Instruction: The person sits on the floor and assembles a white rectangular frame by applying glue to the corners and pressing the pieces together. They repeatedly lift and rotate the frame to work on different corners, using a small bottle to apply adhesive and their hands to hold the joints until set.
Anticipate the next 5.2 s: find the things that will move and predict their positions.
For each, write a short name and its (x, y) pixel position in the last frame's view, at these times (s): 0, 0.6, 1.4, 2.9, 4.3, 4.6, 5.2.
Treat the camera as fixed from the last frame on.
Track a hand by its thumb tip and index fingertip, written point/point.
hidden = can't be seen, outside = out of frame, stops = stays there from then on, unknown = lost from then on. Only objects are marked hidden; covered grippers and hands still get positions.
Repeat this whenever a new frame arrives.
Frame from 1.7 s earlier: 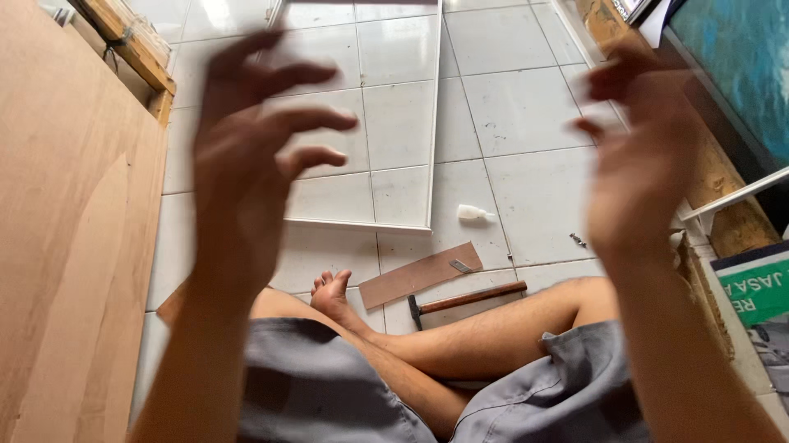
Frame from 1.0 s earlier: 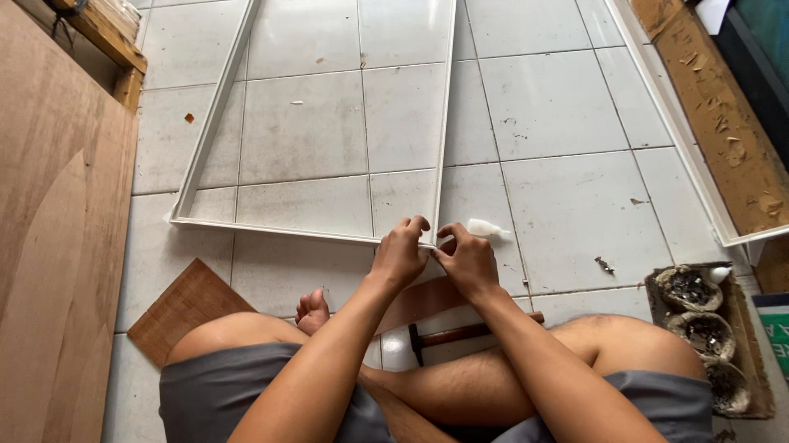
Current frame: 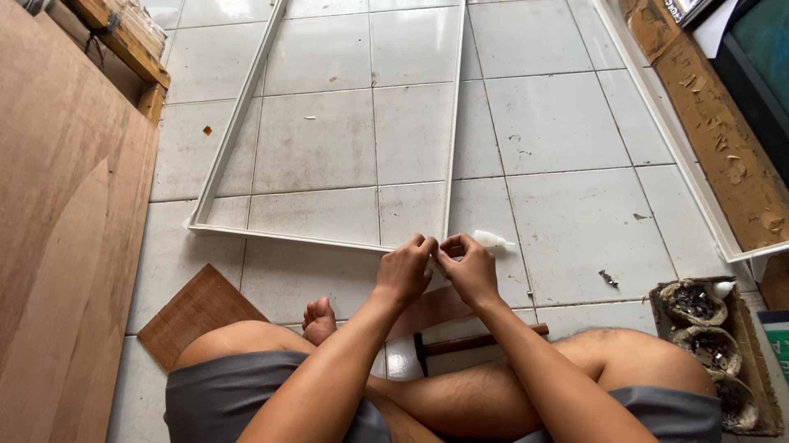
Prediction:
left hand: (427, 268)/(432, 251) (433, 257)/(434, 254) (431, 254)/(439, 244) (434, 251)/(428, 225) stops
right hand: (439, 250)/(444, 247) (457, 262)/(451, 247) (457, 264)/(450, 245) (454, 247)/(447, 229) (449, 248)/(442, 231) (451, 249)/(445, 230) (442, 234)/(439, 243)

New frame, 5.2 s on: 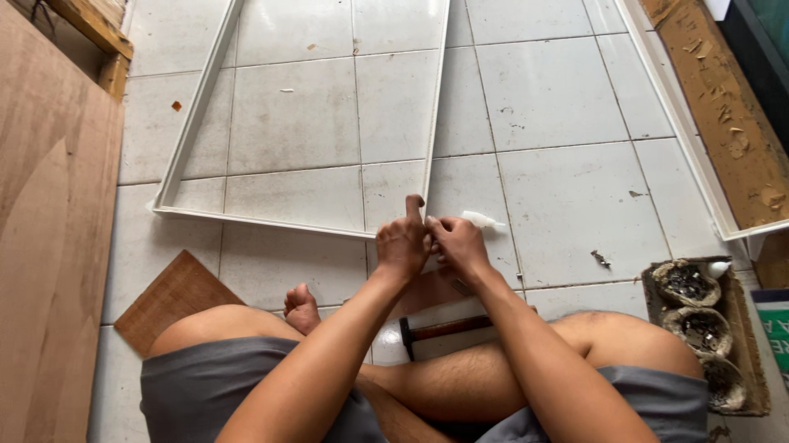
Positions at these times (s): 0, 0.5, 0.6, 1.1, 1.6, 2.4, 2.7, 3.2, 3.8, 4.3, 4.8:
white rectangular frame: (436, 103) (434, 108) (435, 109) (436, 109) (435, 111) (457, 112) (455, 116) (467, 117) (469, 134) stops
left hand: (424, 235)/(418, 207) (424, 262)/(410, 232) (425, 261)/(410, 233) (420, 259)/(409, 235) (412, 252)/(409, 236) (424, 258)/(409, 235) (421, 254)/(410, 236) (423, 262)/(411, 242) stops
right hand: (428, 218)/(425, 227) (426, 225)/(427, 229) (426, 225)/(427, 228) (437, 228)/(435, 213) (421, 221)/(416, 219) (425, 226)/(415, 220) (424, 226)/(416, 224) (427, 232)/(419, 231) (427, 235)/(417, 232) (427, 229)/(419, 228) (425, 228)/(419, 226)

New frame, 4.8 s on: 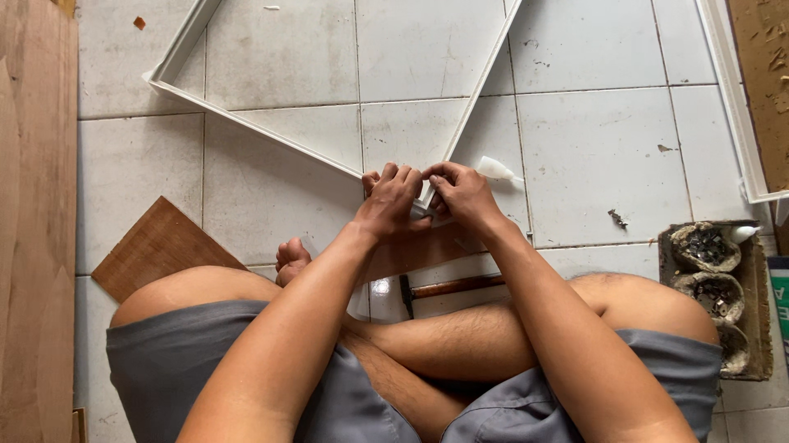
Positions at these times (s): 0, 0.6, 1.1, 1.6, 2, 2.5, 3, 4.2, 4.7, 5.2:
white rectangular frame: (488, 69) (485, 72) (485, 73) (486, 74) (486, 75) (485, 78) (485, 76) (522, 89) (524, 87) (527, 85)
right hand: (432, 178)/(424, 176) (432, 178)/(424, 177) (432, 179)/(424, 177) (432, 179)/(424, 177) (432, 179)/(423, 178) (433, 179)/(424, 177) (433, 182)/(423, 179) (446, 196)/(436, 193) (446, 195)/(436, 193) (451, 192)/(448, 180)

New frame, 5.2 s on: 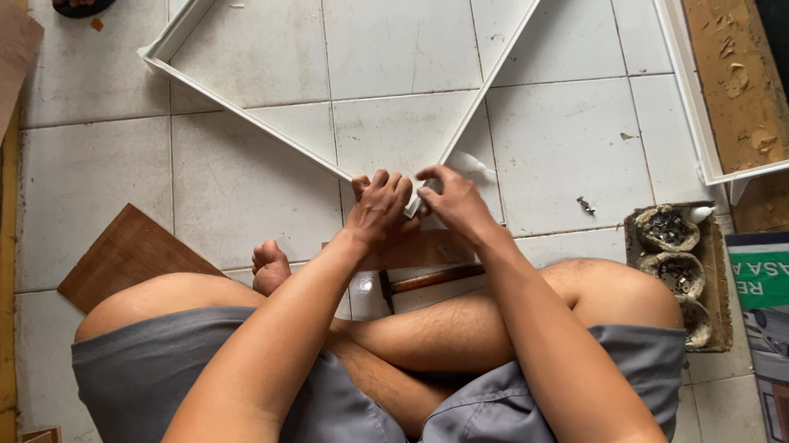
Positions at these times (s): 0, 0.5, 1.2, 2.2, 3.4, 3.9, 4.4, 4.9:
small white glue bottle: (467, 164) (467, 164) (473, 174) (477, 149) (448, 150) (444, 184) (428, 191) (426, 192)
right hand: (424, 187)/(421, 175) (473, 181)/(483, 171) (473, 179)/(484, 174) (459, 160)/(480, 131) (438, 156)/(462, 136) (442, 197)/(430, 183) (437, 194)/(423, 191) (437, 194)/(419, 194)

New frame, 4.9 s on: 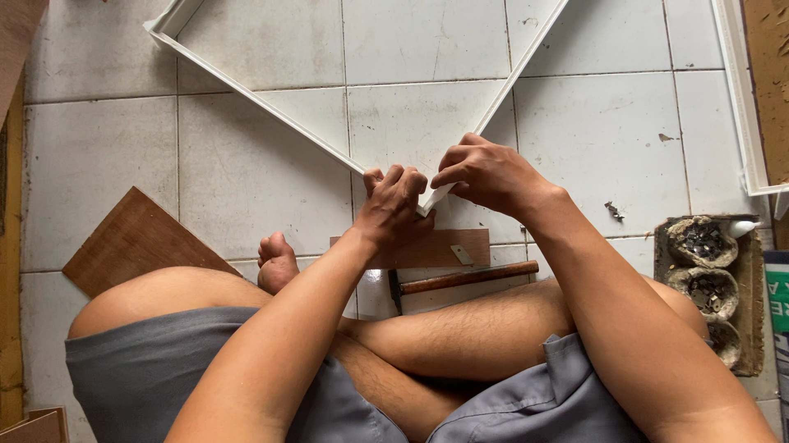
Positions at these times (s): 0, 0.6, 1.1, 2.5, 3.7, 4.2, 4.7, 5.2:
small white glue bottle: (444, 188) (458, 180) (457, 175) (454, 186) stops
right hand: (455, 191)/(436, 190) (464, 191)/(448, 176) (467, 185)/(444, 178) (452, 200)/(441, 190) stops

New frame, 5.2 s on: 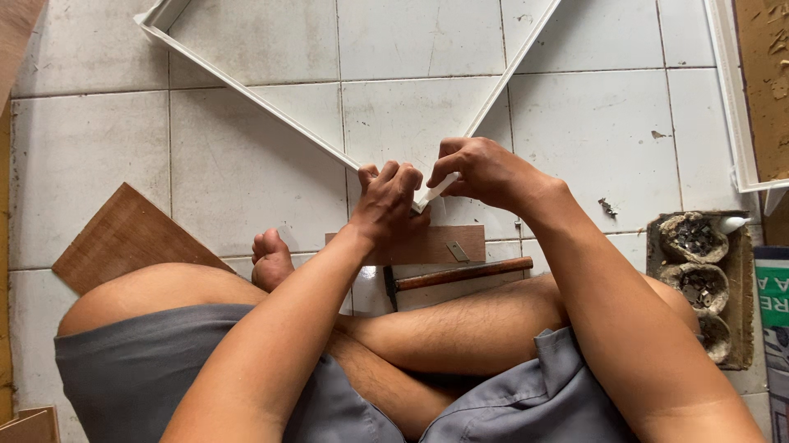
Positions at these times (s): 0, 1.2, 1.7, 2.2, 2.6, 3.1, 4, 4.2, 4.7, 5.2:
small white glue bottle: (446, 182) (520, 139) stops
left hand: (429, 200)/(416, 188) (425, 208)/(414, 188) (427, 202)/(415, 187) (423, 204)/(416, 185) (412, 220)/(412, 186) (408, 206)/(403, 193) stops
right hand: (445, 194)/(439, 190) (520, 150)/(530, 114) (430, 178)/(420, 178) (428, 177)/(420, 178) (428, 197)/(418, 181) (434, 203)/(420, 190) stops

